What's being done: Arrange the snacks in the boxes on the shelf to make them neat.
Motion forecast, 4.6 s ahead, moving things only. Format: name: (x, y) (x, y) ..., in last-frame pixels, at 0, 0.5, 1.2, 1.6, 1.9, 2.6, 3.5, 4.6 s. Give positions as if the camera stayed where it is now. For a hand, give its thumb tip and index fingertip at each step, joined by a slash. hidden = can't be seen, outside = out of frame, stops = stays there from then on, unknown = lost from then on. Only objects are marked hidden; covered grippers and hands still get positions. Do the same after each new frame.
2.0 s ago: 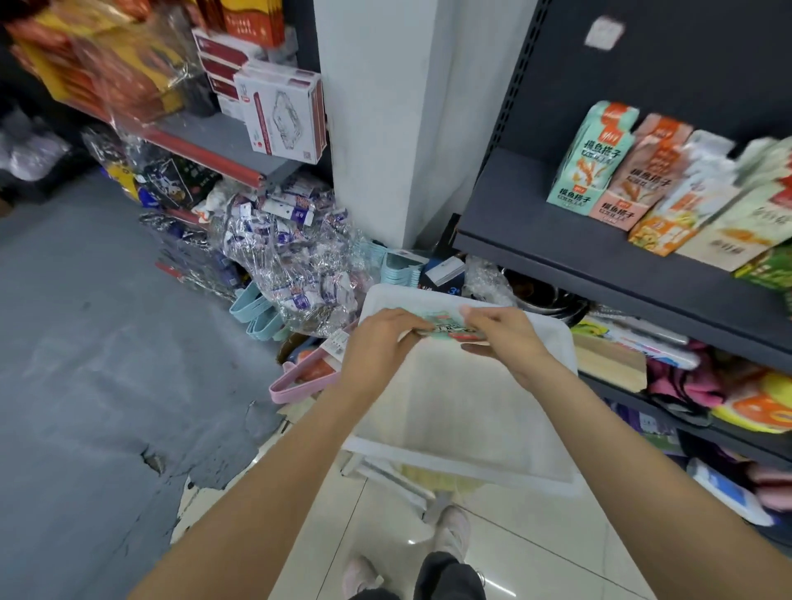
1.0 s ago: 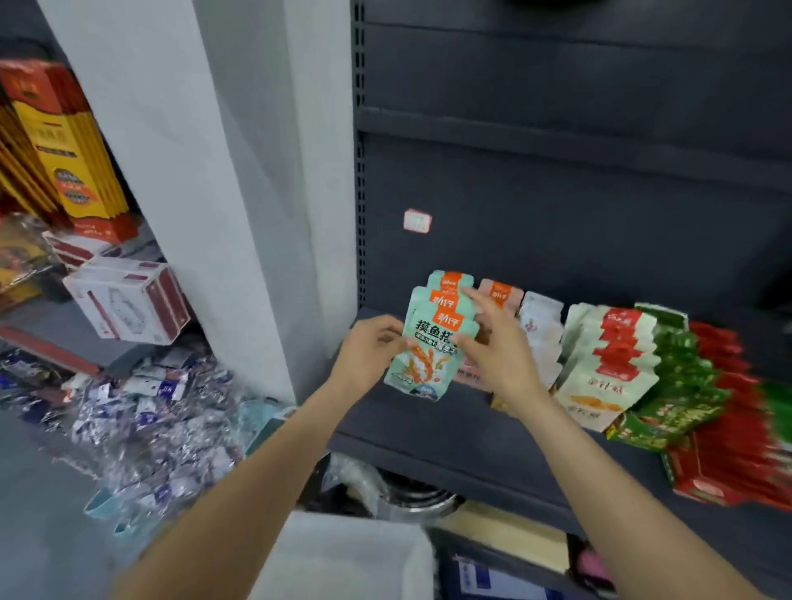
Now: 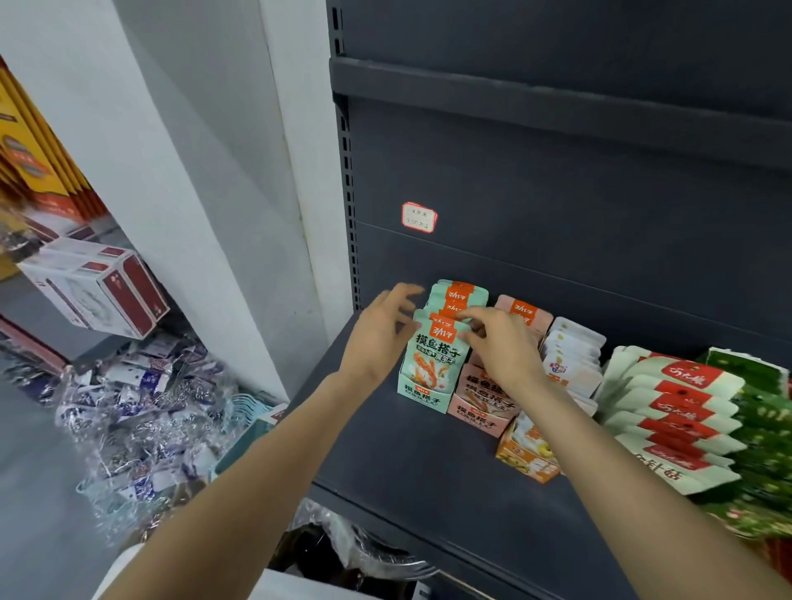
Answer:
left hand: (419, 321)/(422, 294) (417, 350)/(431, 314) (433, 355)/(443, 302) (434, 348)/(442, 311) (432, 351)/(440, 304) (426, 360)/(434, 321) (421, 329)/(417, 303) (428, 356)/(429, 341)
right hand: (460, 329)/(453, 312) (457, 336)/(456, 314) (465, 335)/(470, 296) (466, 313)/(468, 297) (460, 316)/(449, 314) (468, 303)/(461, 295) (472, 310)/(456, 299) (461, 324)/(463, 311)

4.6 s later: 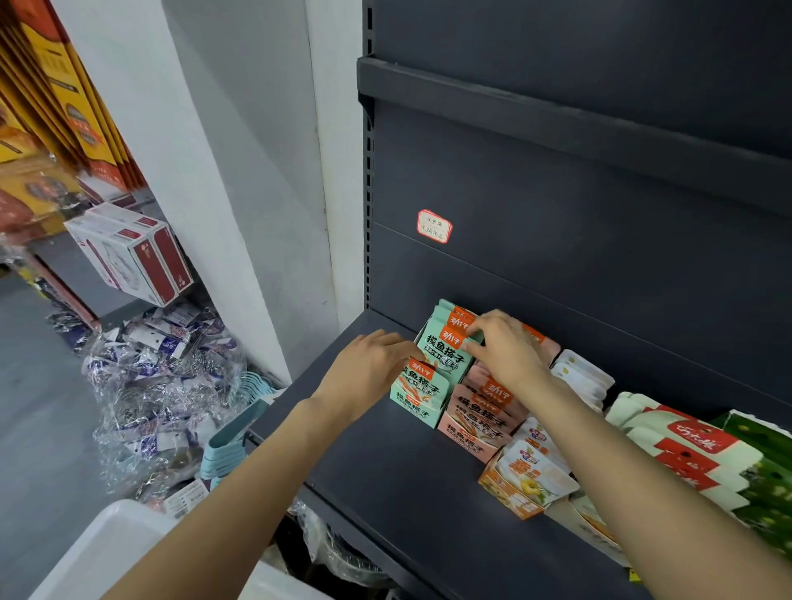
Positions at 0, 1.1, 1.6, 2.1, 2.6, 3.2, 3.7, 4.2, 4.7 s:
mint green snack packets: (428, 372) (436, 372) (431, 365) (429, 367) (429, 369) (438, 361) stops
left hand: (420, 368)/(425, 354) (432, 363)/(445, 328) (426, 363)/(431, 345) (424, 364)/(431, 348) (427, 365)/(433, 346) (428, 355)/(418, 315) (446, 312)/(431, 304) (443, 313)/(424, 302) (434, 336)/(438, 304)
right hand: (461, 341)/(467, 327) (455, 340)/(448, 335) (470, 335)/(467, 317) (465, 342)/(468, 343) (473, 331)/(477, 333) (475, 338)/(475, 340) (464, 330)/(472, 304) (467, 329)/(473, 300) (458, 350)/(479, 308)

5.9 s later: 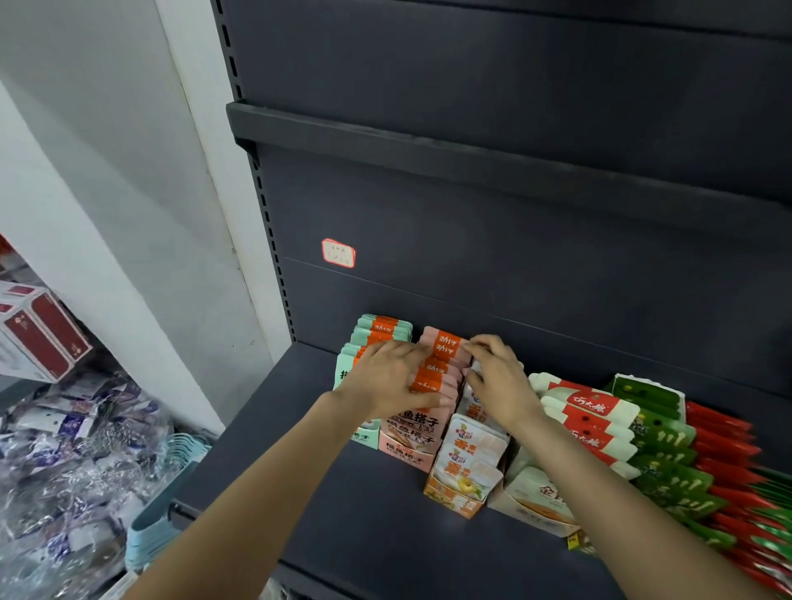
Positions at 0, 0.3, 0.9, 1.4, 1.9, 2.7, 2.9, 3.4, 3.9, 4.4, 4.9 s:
left hand: (445, 395)/(432, 342) (445, 390)/(434, 350) (436, 401)/(427, 375) (427, 402)/(425, 384) (431, 403)/(424, 383) (421, 365)/(428, 354) (417, 379)/(419, 371) (416, 387)/(414, 383) (416, 392)/(414, 392) (411, 390)/(414, 388) (412, 385)/(418, 376)
right hand: (466, 366)/(460, 337) (466, 364)/(460, 347) (456, 367)/(456, 346) (457, 366)/(456, 356) (471, 364)/(460, 358) (451, 363)/(454, 335) (447, 371)/(447, 337) (444, 384)/(439, 368) (445, 382)/(443, 370) (449, 358)/(455, 358) (449, 360)/(454, 362)

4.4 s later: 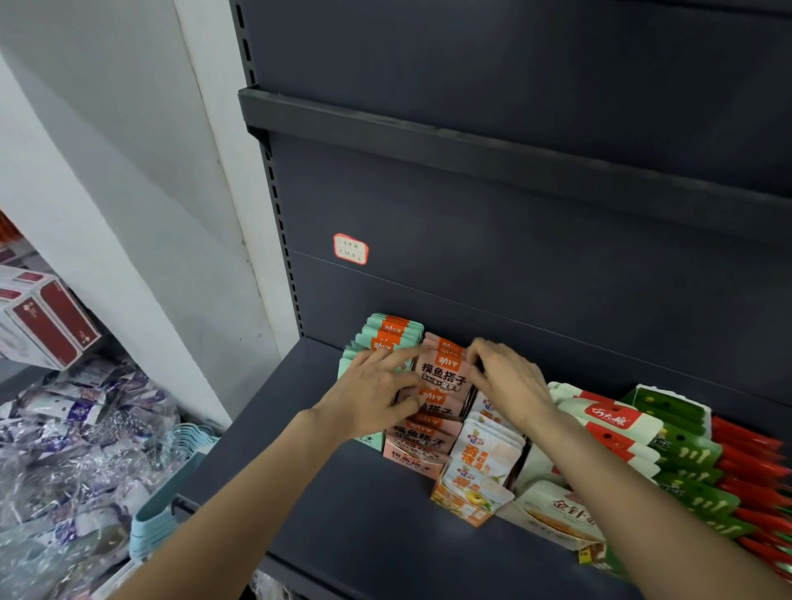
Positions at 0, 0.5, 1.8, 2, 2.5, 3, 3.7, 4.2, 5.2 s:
pink snack packets: (436, 392) (435, 393) (431, 406) stops
left hand: (422, 395)/(425, 391) (423, 389)/(429, 379) (410, 409)/(417, 397) (409, 411)/(416, 404) (410, 411)/(415, 403) (402, 413)/(414, 400) (407, 405)/(426, 375) (405, 405)/(424, 374) (431, 378)/(437, 336)
right hand: (462, 361)/(468, 362) (463, 364)/(467, 366) (458, 374)/(451, 367) (451, 388)/(447, 381) (445, 386)/(444, 376) (438, 396)/(442, 371) (453, 377)/(446, 363) (453, 380)/(454, 377) (462, 362)/(471, 328)

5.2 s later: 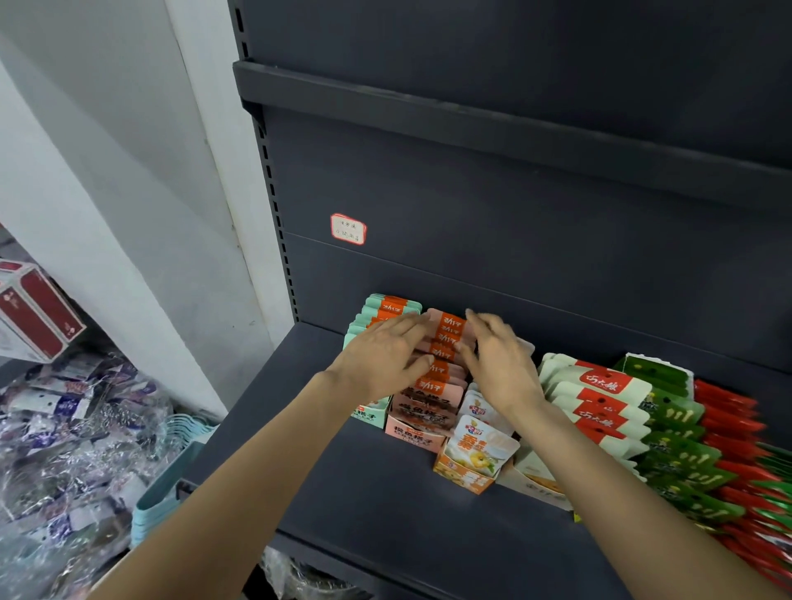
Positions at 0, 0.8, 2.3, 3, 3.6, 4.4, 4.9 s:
pink snack packets: (437, 371) (443, 387) (451, 388) (506, 394) stops
white and orange snack packets: (483, 426) (483, 426) (484, 419) (487, 408) stops
left hand: (433, 353)/(436, 313) (423, 389)/(437, 348) (438, 397)/(450, 325) (500, 359)/(509, 335) (494, 372)/(506, 335) (489, 347)/(497, 342) (484, 362)/(498, 341)
right hand: (462, 337)/(469, 304) (449, 367)/(443, 344) (488, 350)/(475, 308) (548, 364)/(546, 335) (546, 360)/(544, 329) (528, 346)/(521, 328) (532, 342)/(514, 342)

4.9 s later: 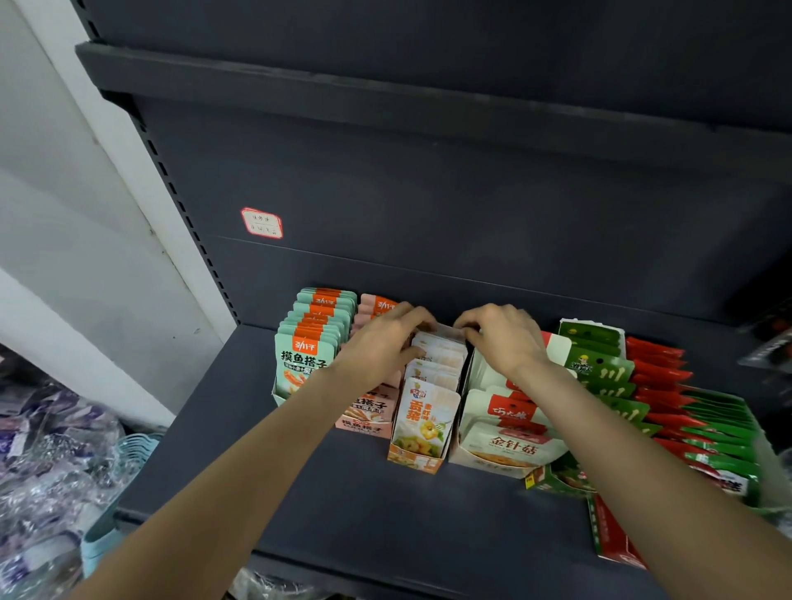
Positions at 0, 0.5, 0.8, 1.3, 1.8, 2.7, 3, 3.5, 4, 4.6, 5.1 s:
left hand: (421, 346)/(433, 323) (439, 383)/(432, 335) (426, 381)/(431, 341) (425, 368)/(432, 353) (428, 353)/(434, 341) (429, 345)/(435, 310) (423, 339)/(434, 300) (435, 393)/(435, 347) (425, 404)/(427, 385) (414, 373)/(424, 353) (419, 376)/(427, 343)
right hand: (467, 320)/(451, 322) (459, 324)/(450, 318) (450, 336)/(449, 321) (455, 337)/(450, 331) (455, 334)/(446, 323) (449, 336)/(438, 325) (457, 334)/(443, 307) (453, 334)/(439, 304) (451, 338)/(446, 316) (448, 344)/(443, 336) (452, 350)/(449, 320)

